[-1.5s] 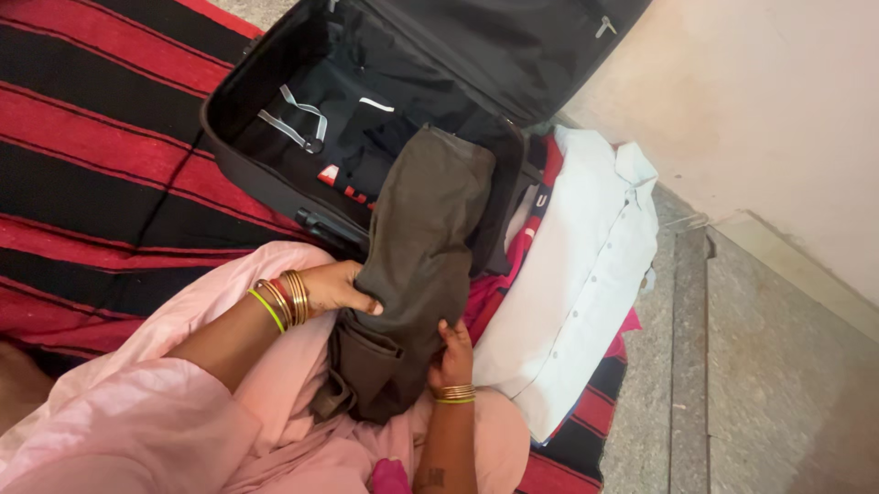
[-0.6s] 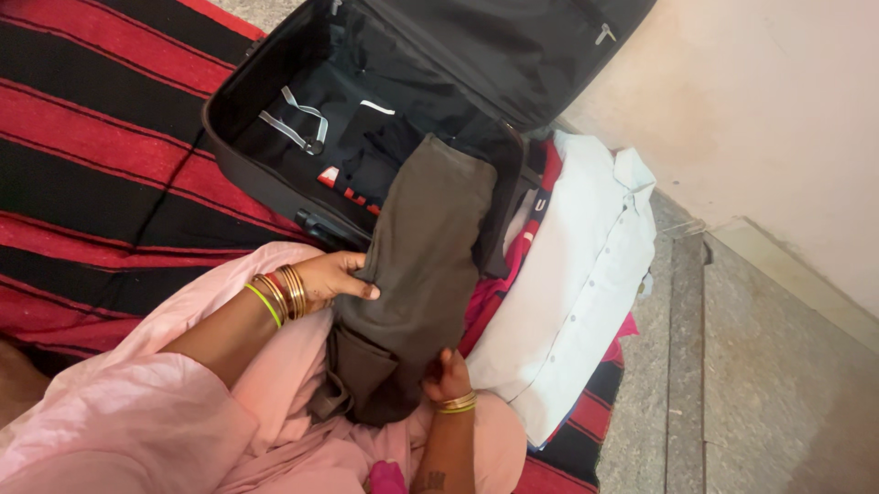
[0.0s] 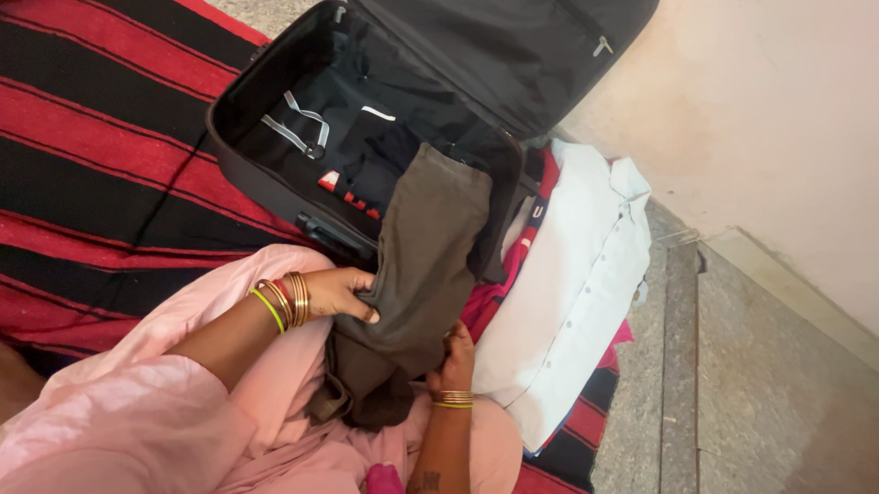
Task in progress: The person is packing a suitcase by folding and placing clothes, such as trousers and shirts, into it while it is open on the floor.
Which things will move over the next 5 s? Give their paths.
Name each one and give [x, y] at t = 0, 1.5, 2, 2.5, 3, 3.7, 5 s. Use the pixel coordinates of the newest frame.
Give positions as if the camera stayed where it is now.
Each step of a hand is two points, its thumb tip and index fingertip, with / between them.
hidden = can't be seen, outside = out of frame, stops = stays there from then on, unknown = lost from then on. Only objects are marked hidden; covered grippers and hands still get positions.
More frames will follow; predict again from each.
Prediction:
dark olive-brown trousers: [416, 285] [401, 304] [398, 304] [408, 326] [408, 325] [397, 322] [394, 334]
left hand: [377, 322]/[397, 309] [378, 279]/[391, 260] [377, 283]/[393, 259] [355, 340]/[387, 324] [360, 350]/[382, 336] [385, 277]/[398, 257] [376, 305]/[396, 283]
right hand: [446, 333]/[445, 312] [453, 343]/[449, 339] [451, 328]/[434, 319] [455, 384]/[450, 325] [483, 333]/[455, 315] [450, 338]/[451, 309] [457, 329]/[446, 315]

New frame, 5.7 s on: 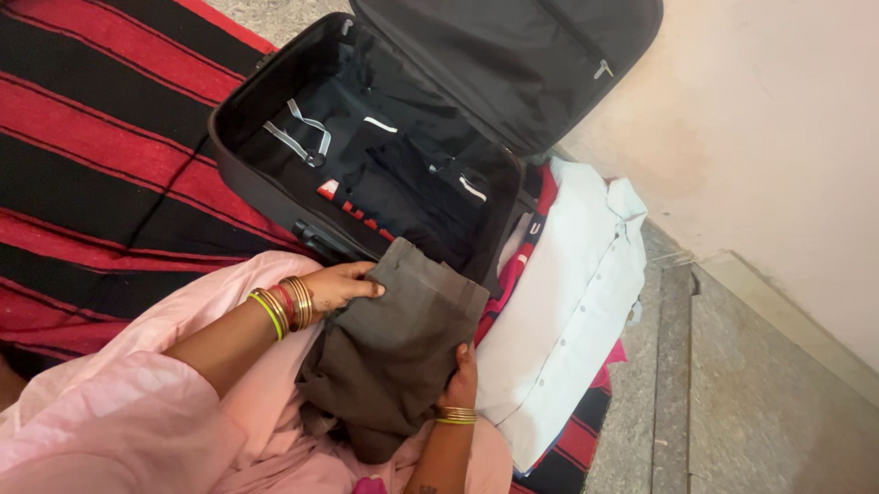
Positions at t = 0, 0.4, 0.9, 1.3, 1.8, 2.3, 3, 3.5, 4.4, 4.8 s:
dark olive-brown trousers: [391, 349] [391, 352] [396, 356] [390, 355] [382, 360] [381, 366] [383, 369] [383, 367] [401, 287] [403, 281]
left hand: [382, 290]/[394, 284] [374, 304]/[393, 286] [376, 320]/[386, 297] [373, 329]/[397, 275] [373, 316]/[386, 296] [376, 325]/[384, 306] [375, 333]/[398, 311] [362, 327]/[387, 313] [395, 200]/[375, 162] [370, 255]/[339, 237]
right hand: [464, 345]/[456, 323] [445, 346]/[450, 327] [439, 362]/[456, 332] [430, 366]/[445, 326] [416, 382]/[460, 320] [415, 359]/[440, 335] [430, 358]/[439, 345] [420, 362]/[456, 333] [497, 303]/[496, 300] [420, 327]/[437, 311]

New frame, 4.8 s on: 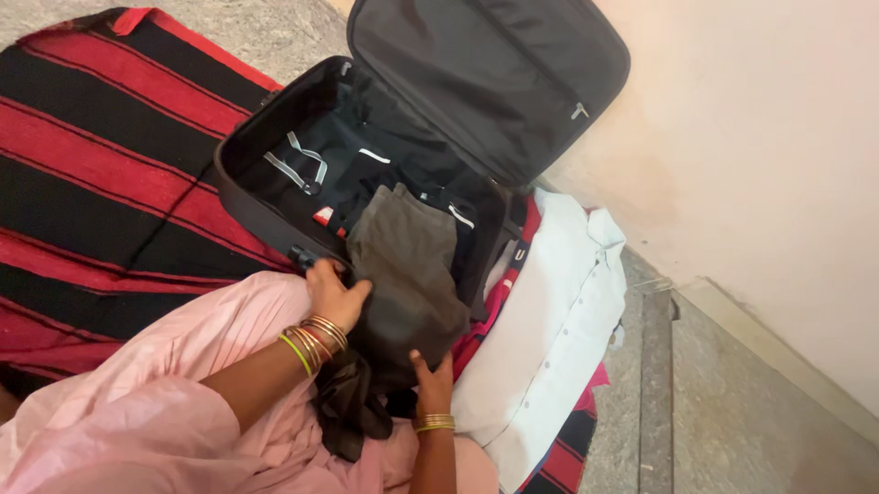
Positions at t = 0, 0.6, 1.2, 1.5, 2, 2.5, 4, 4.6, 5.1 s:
dark olive-brown trousers: [398, 309] [405, 314] [422, 301] [410, 302] [414, 304] [412, 323] [429, 289] [425, 281] [416, 290]
left hand: [366, 283]/[337, 266] [386, 308]/[373, 287] [423, 236]/[400, 172] [380, 271]/[362, 250] [395, 311]/[357, 291] [404, 313]/[412, 287] [414, 268]/[407, 239] [381, 311]/[361, 280] [375, 313]/[366, 278]
right hand: [415, 355]/[432, 339] [416, 371]/[431, 345] [516, 318]/[531, 307] [450, 337]/[458, 332] [405, 360]/[411, 345] [461, 343]/[465, 325] [485, 311]/[494, 298] [442, 340]/[457, 329] [405, 376]/[412, 353]

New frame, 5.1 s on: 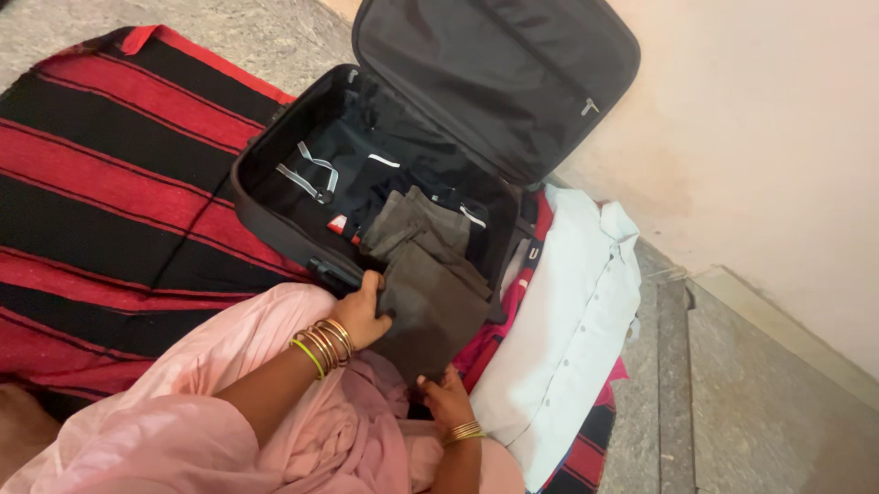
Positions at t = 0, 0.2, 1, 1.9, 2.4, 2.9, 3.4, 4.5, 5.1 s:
dark olive-brown trousers: [429, 292] [428, 287] [427, 285] [430, 309] [440, 320] [444, 322] [446, 332] [389, 343] [371, 370]
left hand: [389, 317]/[378, 283] [387, 305]/[379, 270] [386, 313]/[391, 275] [398, 338]/[381, 331] [411, 362]/[397, 348] [400, 359]/[392, 351] [410, 389]/[403, 393] [313, 375]/[315, 339] [275, 458]/[317, 399]
right hand: [421, 378]/[426, 354] [432, 363]/[442, 349] [448, 359]/[458, 352] [483, 395]/[476, 388] [498, 408]/[494, 410] [500, 413]/[496, 399] [504, 429]/[498, 402] [357, 478]/[363, 450] outside/[383, 493]

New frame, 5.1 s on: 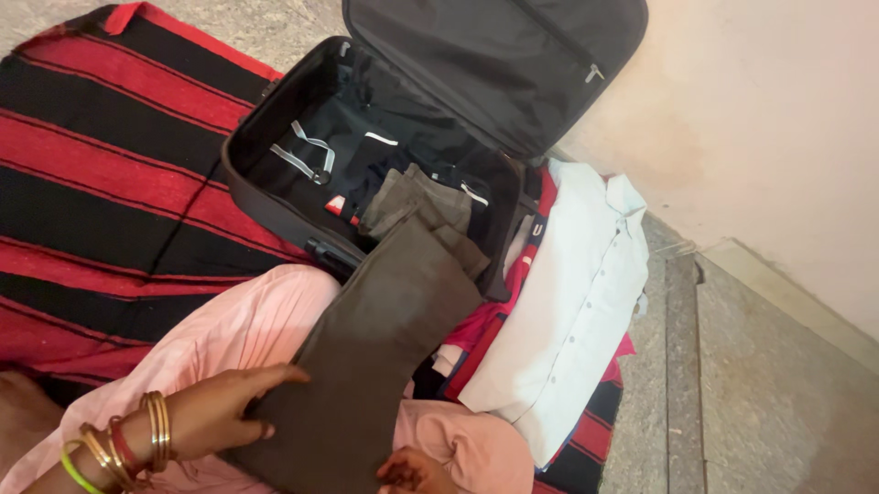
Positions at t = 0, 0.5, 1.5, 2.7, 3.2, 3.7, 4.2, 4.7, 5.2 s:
dark olive-brown trousers: [371, 343] [355, 342] [390, 331] [388, 337] [389, 339] [390, 340] [385, 349] [382, 354] [383, 359]
left hand: [274, 433]/[315, 374] [357, 293]/[343, 270] [329, 404]/[308, 379] [385, 272]/[367, 253] [386, 315]/[394, 313] [385, 302]/[387, 282] [385, 306]/[395, 290] [378, 337]/[394, 321] [392, 331]/[386, 311]
right hand: [385, 484]/[388, 462] [439, 349]/[439, 338] [415, 391]/[397, 376] [406, 409]/[392, 374] [448, 350]/[441, 354] [441, 351]/[445, 344] [420, 400]/[413, 380] [480, 345]/[459, 335] [455, 358]/[451, 343]

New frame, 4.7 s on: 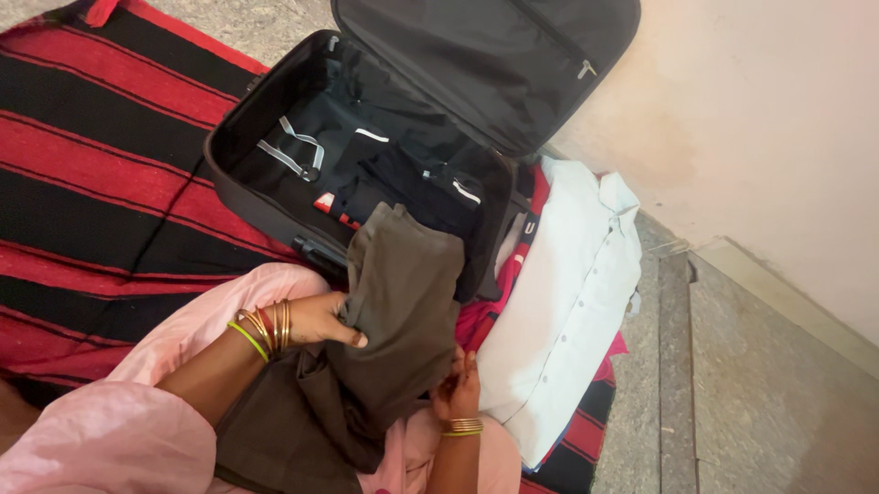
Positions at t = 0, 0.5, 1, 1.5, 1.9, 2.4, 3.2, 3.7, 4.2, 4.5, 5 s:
dark olive-brown trousers: [368, 360] [369, 365] [368, 369] [368, 371] [371, 379] [364, 393] [363, 387] [398, 400] [461, 392] [482, 427] [637, 276]
left hand: [363, 342]/[381, 326] [378, 336]/[373, 317] [369, 297]/[380, 280] [364, 329]/[387, 307] [359, 374]/[375, 366] [351, 381]/[379, 365] [367, 361]/[373, 329] [407, 368]/[430, 309] [466, 383]/[483, 351] [508, 438]/[542, 418] [723, 189]/[718, 136]
right hand: [469, 351]/[448, 341] [443, 364]/[439, 349] [435, 392]/[426, 366] [447, 386]/[428, 362] [454, 362]/[439, 344] [446, 348]/[439, 331] [437, 358]/[440, 336] [481, 401]/[485, 399] [532, 423]/[539, 404] outside/[571, 480] [791, 298]/[808, 297]

